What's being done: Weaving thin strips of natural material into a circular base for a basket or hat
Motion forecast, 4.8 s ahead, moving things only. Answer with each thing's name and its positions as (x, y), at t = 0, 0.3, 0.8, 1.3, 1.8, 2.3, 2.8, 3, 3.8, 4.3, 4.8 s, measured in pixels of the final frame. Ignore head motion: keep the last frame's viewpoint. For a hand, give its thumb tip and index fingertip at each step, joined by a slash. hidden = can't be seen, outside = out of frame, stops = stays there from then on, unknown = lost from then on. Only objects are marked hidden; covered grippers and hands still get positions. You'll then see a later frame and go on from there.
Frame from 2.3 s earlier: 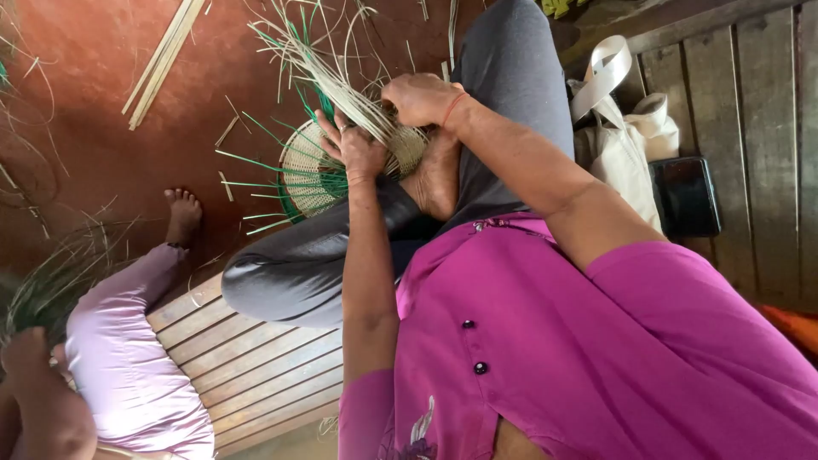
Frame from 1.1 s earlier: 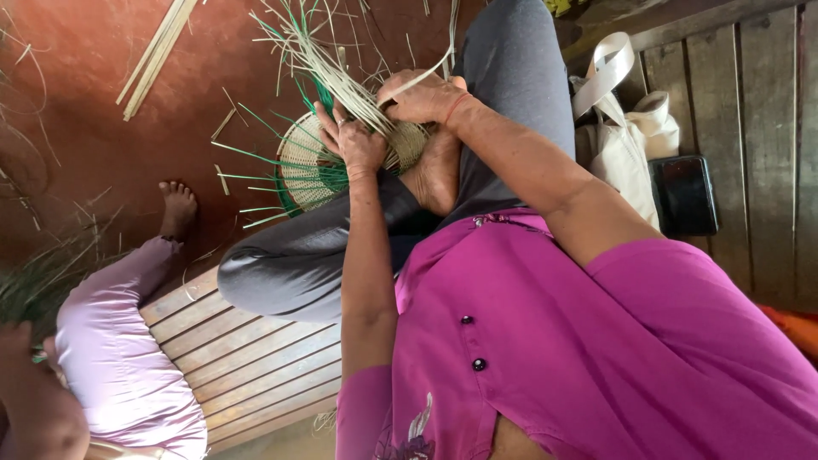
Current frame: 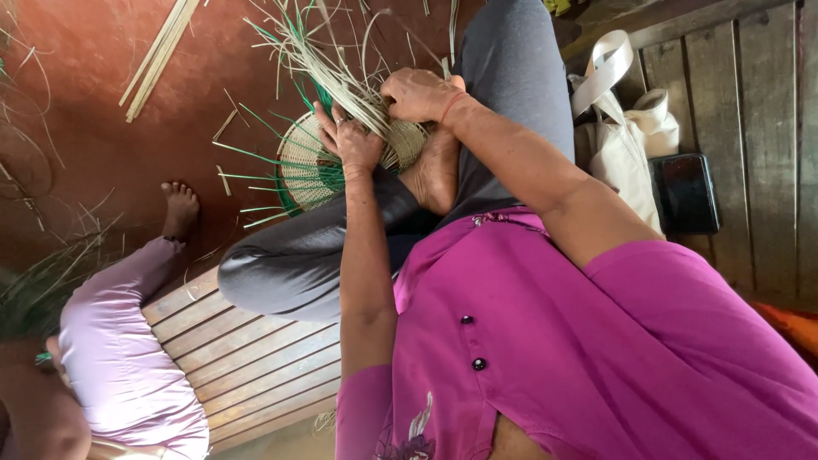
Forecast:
left hand: (378, 117)/(364, 108) (386, 118)/(369, 117) (381, 120)/(365, 109) (370, 136)/(361, 122) (374, 117)/(347, 102) (376, 112)/(322, 101) (384, 122)/(370, 116) (388, 121)/(371, 121) (380, 122)/(371, 120) (379, 123)/(366, 114) (383, 129)/(369, 137)
right hand: (398, 109)/(397, 106) (395, 102)/(387, 105) (389, 112)/(388, 108) (379, 117)/(375, 117) (397, 107)/(393, 105) (401, 110)/(392, 107) (394, 108)/(386, 106) (391, 109)/(384, 105) (399, 116)/(405, 111) (398, 120)/(399, 117) (384, 105)/(377, 101)

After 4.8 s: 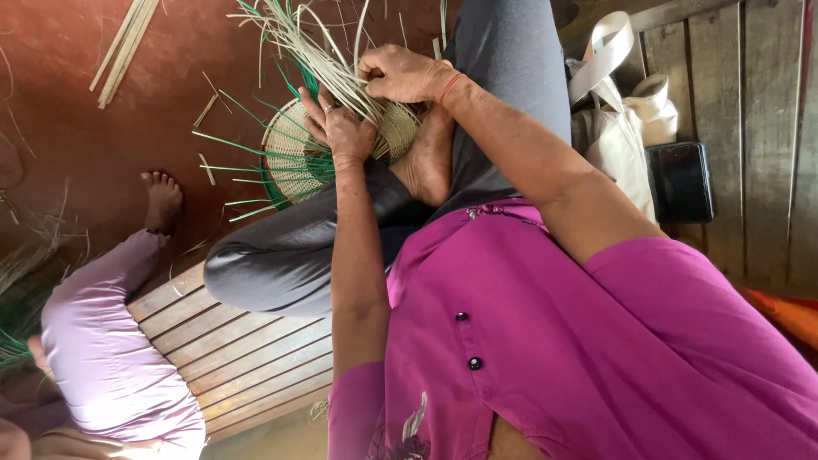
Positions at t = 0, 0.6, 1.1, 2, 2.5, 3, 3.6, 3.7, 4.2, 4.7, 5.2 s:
small woven base with long pale strips: (390, 124) (391, 125) (392, 127) (390, 127) (392, 126) (391, 124) (389, 124) (386, 126) (372, 144) (374, 132) (394, 131)
left hand: (372, 114)/(358, 123) (372, 103)/(343, 91) (367, 108)/(350, 92) (381, 105)/(350, 102) (367, 118)/(363, 123) (377, 108)/(362, 115) (368, 99)/(354, 93) (356, 94)/(352, 103) (281, 38)/(275, 40) (133, 30)/(113, 29) (377, 100)/(381, 79)
right hand: (372, 90)/(364, 85) (363, 84)/(351, 82) (385, 104)/(371, 94) (354, 80)/(348, 80) (384, 99)/(376, 98) (360, 76)/(357, 81) (362, 85)/(357, 84) (367, 101)/(359, 97) (339, 117)/(354, 156) (525, 219)/(559, 230) (409, 88)/(427, 96)

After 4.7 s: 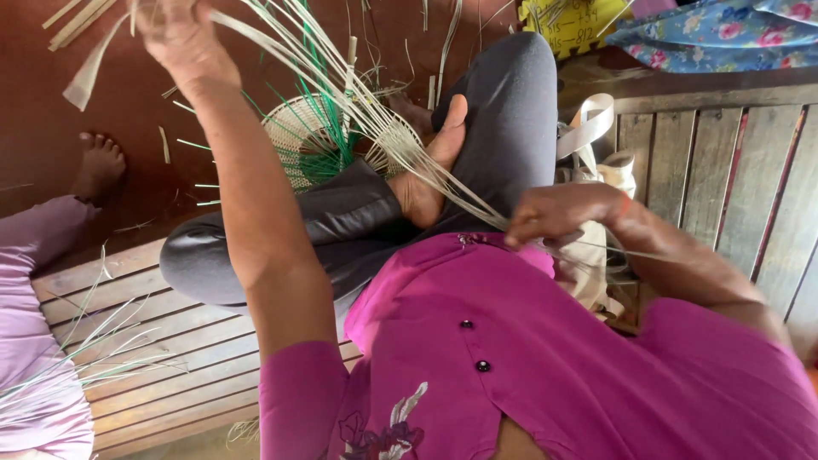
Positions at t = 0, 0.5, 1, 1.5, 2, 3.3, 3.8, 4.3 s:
small woven base with long pale strips: (394, 138) (410, 142) (400, 144) (403, 142) (409, 136) (395, 147) stops
left hand: outside (399, 113)/(409, 95) (383, 105)/(378, 107) (352, 96)/(352, 71) (393, 100)/(390, 95) (395, 88)/(373, 113) (386, 103)/(382, 102) (402, 107)/(398, 105)
right hand: (514, 242)/(539, 257) (435, 107)/(448, 118) (417, 127)/(398, 119) (398, 121)/(395, 121) (360, 28)/(361, 36) (401, 117)/(400, 120) (396, 114)/(388, 65) (399, 113)/(392, 114)

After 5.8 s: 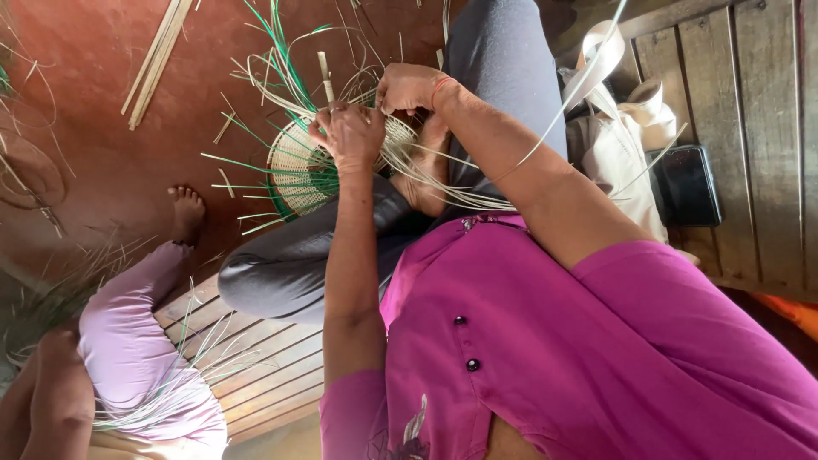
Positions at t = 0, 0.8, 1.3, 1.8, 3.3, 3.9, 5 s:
left hand: (373, 110)/(366, 123) (380, 91)/(367, 90) (369, 100)/(360, 116) (374, 112)/(363, 121) (378, 85)/(367, 93) (378, 108)/(371, 114) (370, 86)/(367, 90)

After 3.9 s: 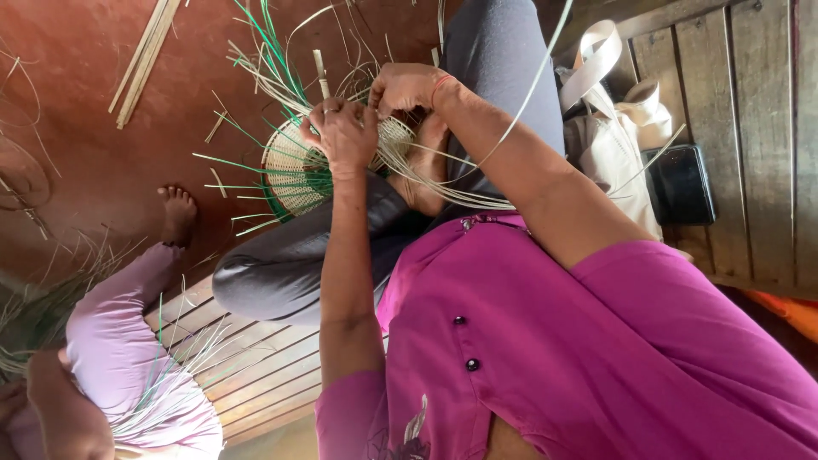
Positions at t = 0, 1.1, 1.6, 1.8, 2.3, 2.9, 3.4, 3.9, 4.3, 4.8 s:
left hand: (372, 110)/(365, 116) (363, 88)/(361, 92) (371, 106)/(367, 111) (381, 100)/(389, 90) (377, 88)/(362, 104) (376, 113)/(372, 123) (181, 185)/(146, 162) (365, 130)/(364, 132) (358, 109)/(367, 110) (359, 87)/(362, 94)
right hand: (385, 116)/(373, 113) (384, 109)/(377, 113) (381, 120)/(378, 119) (383, 100)/(395, 110) (384, 97)/(385, 108) (385, 104)/(389, 116) (376, 111)/(389, 115) (388, 122)/(378, 109) (375, 122)/(387, 109) (385, 103)/(384, 107)

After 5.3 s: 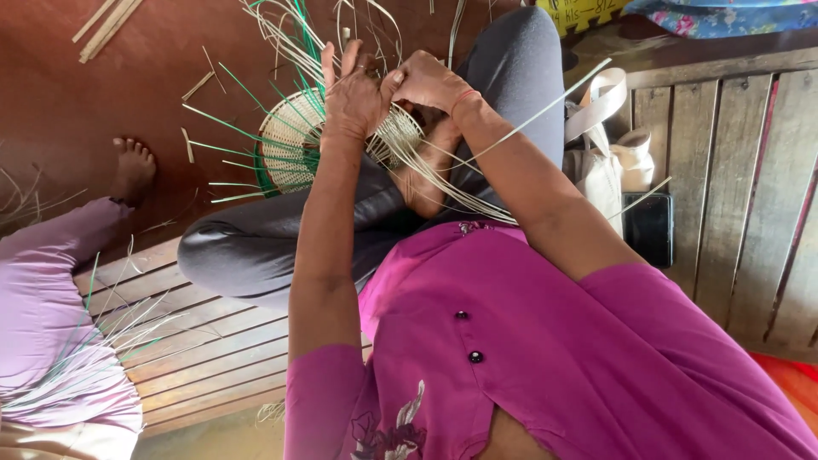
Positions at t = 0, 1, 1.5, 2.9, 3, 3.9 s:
left hand: (400, 69)/(372, 86) (315, 91)/(307, 75) (358, 109)/(354, 94) (395, 117)/(385, 116) stops
right hand: (396, 92)/(400, 97) (395, 97)/(387, 91) (392, 112)/(384, 100) (401, 107)/(380, 99) (399, 103)/(379, 99) (392, 106)/(390, 106)

